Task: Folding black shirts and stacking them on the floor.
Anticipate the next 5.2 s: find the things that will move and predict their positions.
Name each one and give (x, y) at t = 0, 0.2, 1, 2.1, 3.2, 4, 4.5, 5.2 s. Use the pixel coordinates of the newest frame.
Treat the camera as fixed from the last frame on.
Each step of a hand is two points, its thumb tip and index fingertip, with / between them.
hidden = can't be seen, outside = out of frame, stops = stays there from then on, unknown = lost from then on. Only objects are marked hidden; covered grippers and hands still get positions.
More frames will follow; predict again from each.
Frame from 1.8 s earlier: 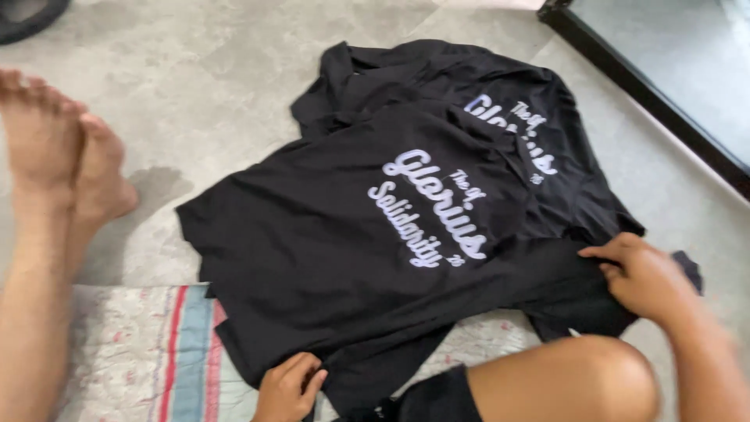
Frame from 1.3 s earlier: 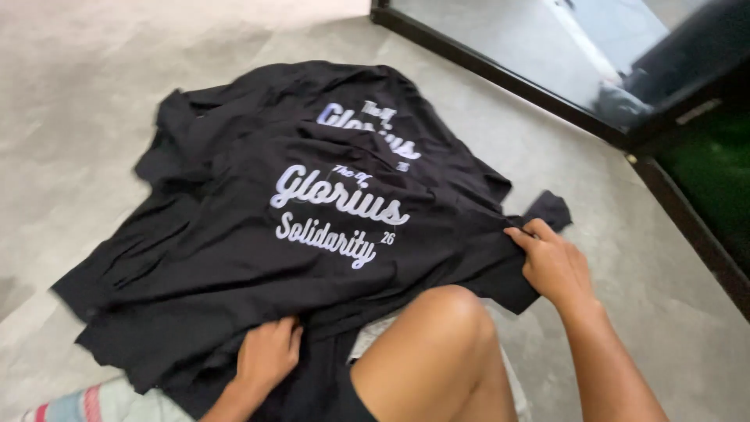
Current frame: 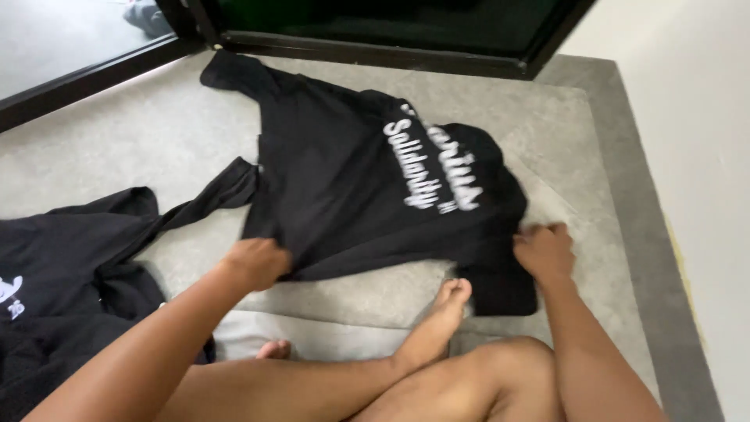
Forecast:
black long-sleeved shirt with white lettering: (363, 188) (345, 199) (373, 188) (403, 173) (404, 177) (396, 182) (395, 192) (396, 196)
left hand: (273, 269)/(274, 275) (236, 299)/(230, 294) (313, 259)/(289, 203) (318, 271)/(320, 253) (310, 260)/(302, 248) (292, 244)/(296, 238) (301, 254)/(299, 226) (314, 272)/(317, 228)
right hand: (515, 239)/(529, 233) (479, 221)/(483, 197) (457, 213)/(469, 190) (463, 219)/(467, 216) (512, 250)/(531, 238) (523, 255)/(524, 238) (545, 227)/(561, 227) (551, 225)/(574, 221)

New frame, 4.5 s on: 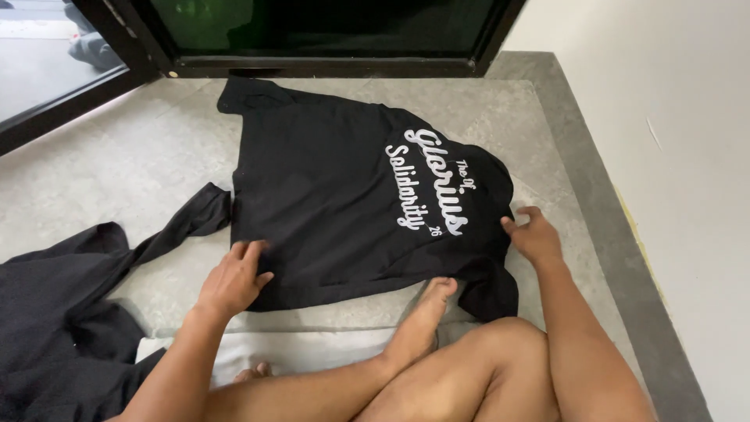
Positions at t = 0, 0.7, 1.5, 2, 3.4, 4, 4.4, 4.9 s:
black long-sleeved shirt with white lettering: (357, 202) (359, 205) (358, 203) (360, 208) (363, 181) (364, 172) (361, 179) (358, 184)
left hand: (268, 276)/(262, 248) (284, 293)/(283, 248) (282, 278)/(266, 240) (278, 311)/(264, 241) (265, 277)/(269, 267) (247, 244)/(245, 241) (250, 266)/(247, 264) (262, 301)/(263, 285)
right hand: (505, 218)/(520, 216) (510, 216)/(531, 209) (463, 201)/(483, 189) (419, 244)/(431, 217) (490, 250)/(492, 235) (499, 208)/(508, 198) (495, 214)/(498, 219) (503, 246)/(511, 231)

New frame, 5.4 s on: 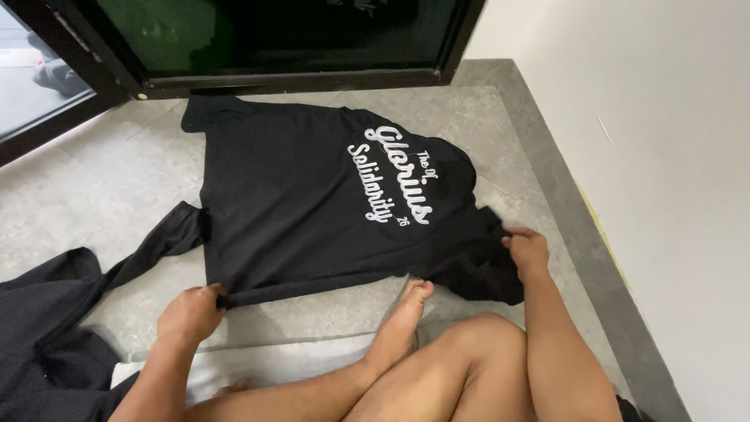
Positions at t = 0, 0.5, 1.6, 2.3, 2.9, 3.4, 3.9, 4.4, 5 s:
left hand: (222, 311)/(222, 297) (215, 317)/(215, 303) (204, 278)/(204, 274) (193, 262)/(186, 258) (201, 273)/(194, 271) (163, 273)/(160, 271) (188, 273)/(184, 267) (183, 254)/(178, 247) (195, 287)/(177, 272)
right hand: (507, 241)/(506, 232) (470, 293)/(469, 236) (480, 230)/(482, 222) (471, 242)/(476, 238) (434, 206)/(447, 170) (447, 222)/(458, 211) (444, 214)/(458, 204) (463, 181)/(464, 183) (455, 224)/(470, 212)

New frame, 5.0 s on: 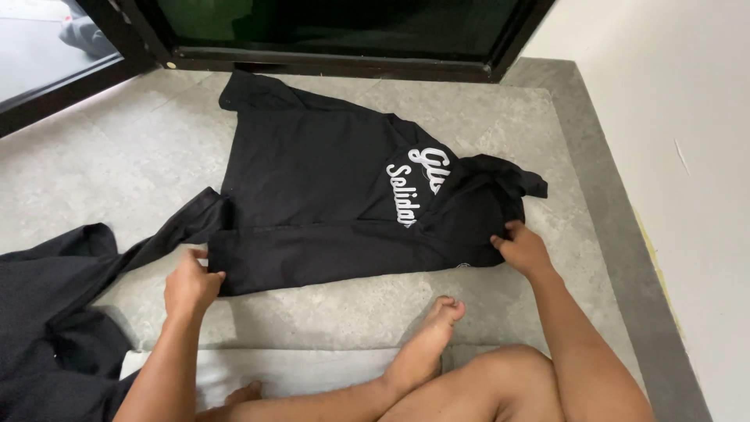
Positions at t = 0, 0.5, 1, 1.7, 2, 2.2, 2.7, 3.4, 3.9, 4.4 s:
black long-sleeved shirt with white lettering: (357, 202) (359, 217) (355, 215) (365, 220) (365, 222) (363, 221) (363, 224) (370, 214) stops
left hand: (219, 278)/(203, 260) (218, 268)/(195, 249) (217, 252)/(188, 233) (241, 252)/(214, 245) (229, 249)/(222, 252) (223, 244)/(214, 245) (253, 272)/(241, 260) (234, 253)/(225, 237) (230, 293)/(210, 289) (227, 290)/(212, 288)
right hand: (492, 240)/(508, 229) (496, 254)/(510, 250) (486, 229)/(501, 227) (485, 236)/(504, 223) (485, 237)/(503, 225) (485, 237)/(503, 226) (486, 230)/(503, 227) (489, 226)/(512, 201) (511, 252)/(522, 248) (512, 266)/(522, 262)

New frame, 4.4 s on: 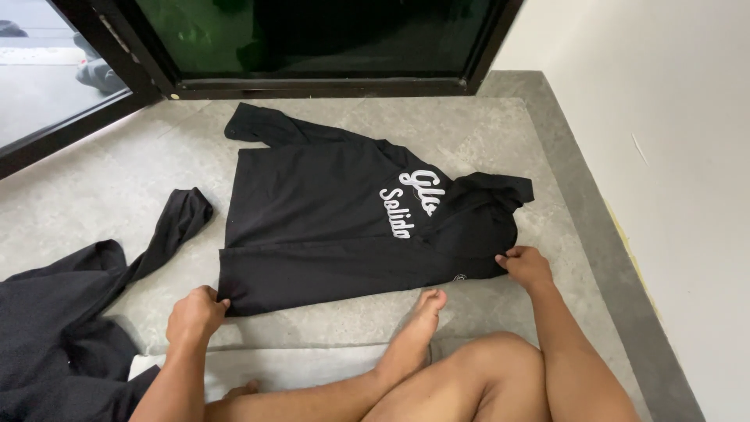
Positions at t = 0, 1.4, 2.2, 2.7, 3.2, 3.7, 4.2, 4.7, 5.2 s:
left hand: (230, 301)/(216, 300) (381, 315)/(370, 266) (266, 313)/(237, 269) (342, 296)/(346, 258) (420, 322)/(421, 281) (448, 256)/(445, 238) (487, 210)/(485, 188) (466, 206)/(464, 205) (340, 270)/(348, 259)
right hand: (499, 261)/(509, 258) (421, 276)/(450, 250) (448, 252)/(455, 245) (502, 259)/(506, 252) (502, 265)/(504, 263) (502, 264)/(506, 262) (509, 264)/(510, 262) (508, 267)/(509, 263) (500, 267)/(501, 264)

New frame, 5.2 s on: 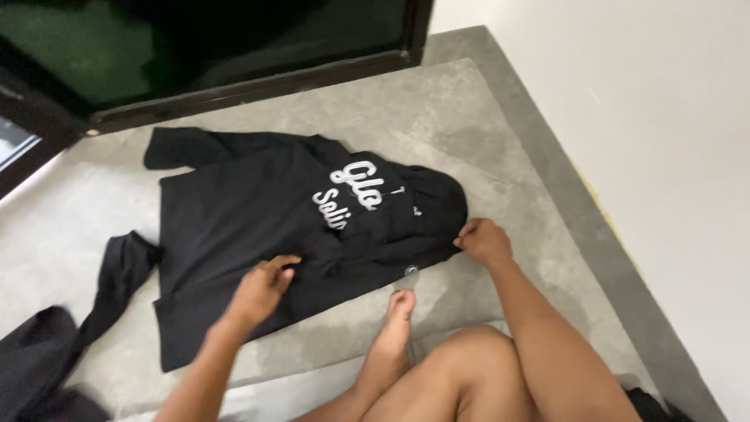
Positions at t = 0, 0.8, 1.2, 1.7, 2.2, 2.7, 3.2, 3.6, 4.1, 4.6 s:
left hand: (289, 276)/(298, 263) (361, 200)/(361, 184) (237, 277)/(268, 286) (279, 302)/(266, 296) (251, 302)/(241, 292) (229, 307)/(208, 295) (231, 321)/(225, 314) (187, 293)/(193, 285) (195, 300)/(164, 297) (197, 315)/(172, 308)
right hand: (460, 244)/(461, 240) (460, 239)/(463, 235) (453, 235)/(447, 220) (414, 254)/(400, 237) (352, 249)/(345, 238) (360, 229)/(359, 215) (371, 246)/(376, 230) (395, 244)/(400, 222) (422, 239)/(422, 233) (435, 239)/(435, 235)

